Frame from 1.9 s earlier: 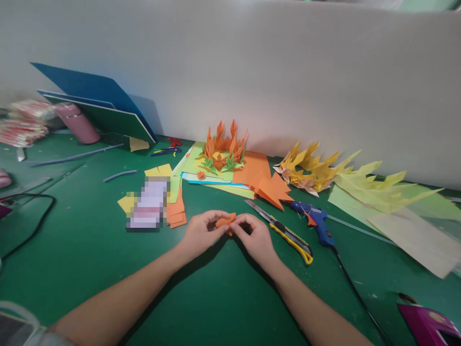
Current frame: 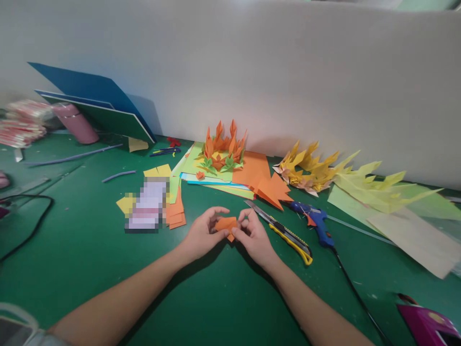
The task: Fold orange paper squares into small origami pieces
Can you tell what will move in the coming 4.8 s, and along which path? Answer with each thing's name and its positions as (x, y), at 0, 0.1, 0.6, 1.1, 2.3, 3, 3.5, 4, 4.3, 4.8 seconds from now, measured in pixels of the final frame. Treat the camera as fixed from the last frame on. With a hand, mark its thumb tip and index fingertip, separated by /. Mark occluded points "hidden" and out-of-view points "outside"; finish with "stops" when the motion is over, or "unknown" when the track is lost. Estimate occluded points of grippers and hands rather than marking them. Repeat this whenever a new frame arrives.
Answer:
small folded orange paper: (226, 226) (226, 225) (226, 221) (223, 223) (230, 235) (231, 236) (230, 238) (229, 235) (230, 234) (231, 226)
left hand: (232, 232)/(229, 214) (232, 232)/(229, 214) (233, 229)/(222, 209) (229, 233)/(225, 217) (236, 231)/(225, 234) (238, 228)/(227, 233) (236, 227)/(229, 235) (230, 226)/(226, 234) stops
right hand: (232, 229)/(239, 223) (231, 229)/(237, 222) (229, 226)/(228, 217) (230, 227)/(227, 215) (237, 232)/(232, 234) (236, 233)/(232, 235) (235, 236)/(231, 241) (234, 233)/(236, 232) (233, 234)/(243, 228) (237, 231)/(247, 221)

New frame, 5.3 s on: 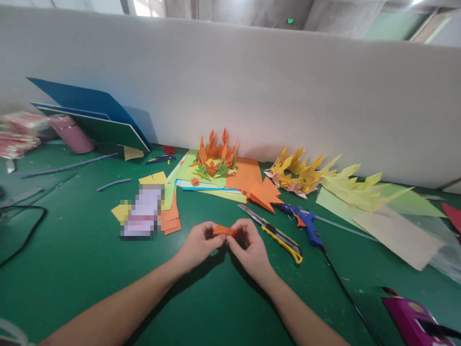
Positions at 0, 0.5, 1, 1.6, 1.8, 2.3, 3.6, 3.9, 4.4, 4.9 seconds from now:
left hand: (231, 238)/(222, 238) (235, 241)/(222, 240) (235, 239)/(219, 238) (232, 233)/(226, 237) (230, 232)/(226, 233) (232, 236)/(224, 238) (227, 226)/(227, 224) (227, 226)/(226, 226) (230, 231)/(228, 228) (230, 232)/(229, 231)
right hand: (230, 237)/(233, 232) (232, 232)/(232, 238) (231, 232)/(229, 237) (232, 235)/(226, 234) (231, 237)/(224, 235) (230, 233)/(230, 238) (234, 232)/(226, 230) (230, 235)/(225, 235) (231, 230)/(231, 235) (232, 230)/(233, 236)

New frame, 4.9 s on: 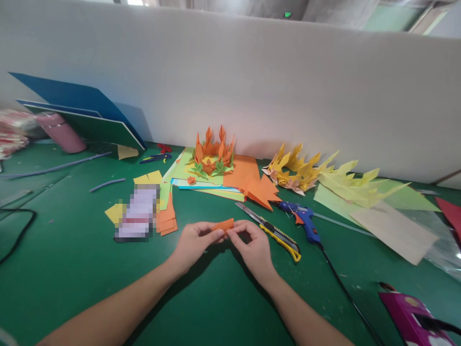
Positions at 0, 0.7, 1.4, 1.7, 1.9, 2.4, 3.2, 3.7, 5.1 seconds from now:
small folded orange paper: (223, 226) (223, 226) (224, 225) (224, 226) (221, 232) (224, 240) stops
left hand: (228, 232)/(226, 231) (228, 234)/(224, 228) (229, 233)/(219, 225) (225, 228)/(220, 227) (230, 236)/(221, 232) (227, 233)/(221, 238) (226, 230)/(223, 235) (222, 229)/(221, 236) (230, 235)/(223, 241)
right hand: (229, 230)/(230, 236) (228, 230)/(237, 228) (228, 231)/(238, 224) (226, 234)/(232, 225) (227, 234)/(229, 221) (228, 232)/(228, 234) (228, 237)/(222, 240) (228, 234)/(228, 236) (227, 234)/(222, 238)

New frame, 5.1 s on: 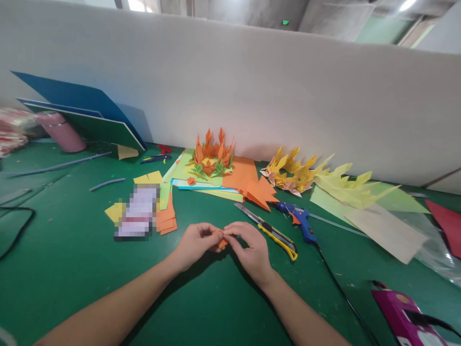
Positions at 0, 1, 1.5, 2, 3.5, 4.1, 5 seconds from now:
small folded orange paper: (222, 241) (228, 238) (221, 240) (224, 243) (226, 238) (226, 242) (220, 229)
left hand: (229, 234)/(222, 240) (228, 231)/(227, 234) (227, 235)/(227, 235) (227, 237)/(224, 239) (227, 236)/(224, 239) (227, 240)/(226, 239) (225, 227)/(222, 226)
right hand: (226, 234)/(222, 237) (233, 231)/(226, 229) (225, 237)/(227, 236) (226, 238)/(228, 238) (226, 235)/(229, 237) (222, 242)/(232, 241) (227, 230)/(231, 231)

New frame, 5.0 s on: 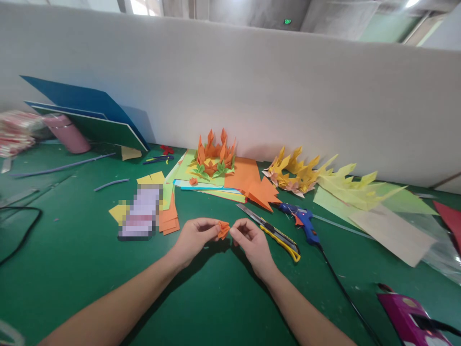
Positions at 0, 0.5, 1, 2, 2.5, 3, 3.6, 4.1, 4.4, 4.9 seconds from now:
left hand: (227, 228)/(224, 227) (226, 231)/(223, 226) (221, 223)/(222, 221) (225, 225)/(226, 224) (227, 229)/(228, 228) (225, 227)/(222, 225) (225, 237)/(227, 225) (230, 236)/(223, 236) (230, 237)/(223, 233) (231, 240)/(229, 228)
right hand: (229, 230)/(233, 232) (229, 233)/(225, 236) (230, 234)/(226, 237) (229, 231)/(229, 238) (229, 232)/(227, 240) (227, 234)/(224, 241) (229, 233)/(228, 237) (230, 238)/(229, 248) (231, 238)/(228, 244) (234, 236)/(233, 239)

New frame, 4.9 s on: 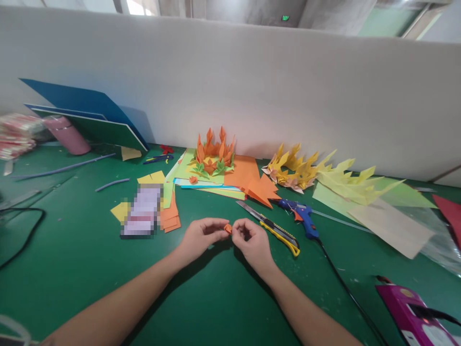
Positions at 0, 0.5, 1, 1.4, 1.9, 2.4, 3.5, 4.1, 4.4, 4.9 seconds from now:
small folded orange paper: (228, 229) (228, 234) (229, 231) (228, 225) (226, 225) (226, 226) (227, 227) (226, 228) (226, 230) (226, 239)
left hand: (231, 236)/(229, 224) (231, 230)/(230, 235) (234, 243)/(232, 226) (228, 229)/(233, 233) (227, 223)/(231, 219) (227, 223)/(233, 223) (226, 230)/(231, 223) (228, 233)/(230, 227) (230, 234)/(226, 227) (232, 230)/(226, 241)
right hand: (234, 232)/(233, 235) (234, 234)/(231, 242) (237, 232)/(234, 237) (233, 231)/(232, 235) (232, 228)/(230, 229) (230, 228)/(229, 230) (233, 227)/(232, 229) (232, 232)/(230, 234) (233, 233)/(231, 236) (230, 237)/(229, 244)

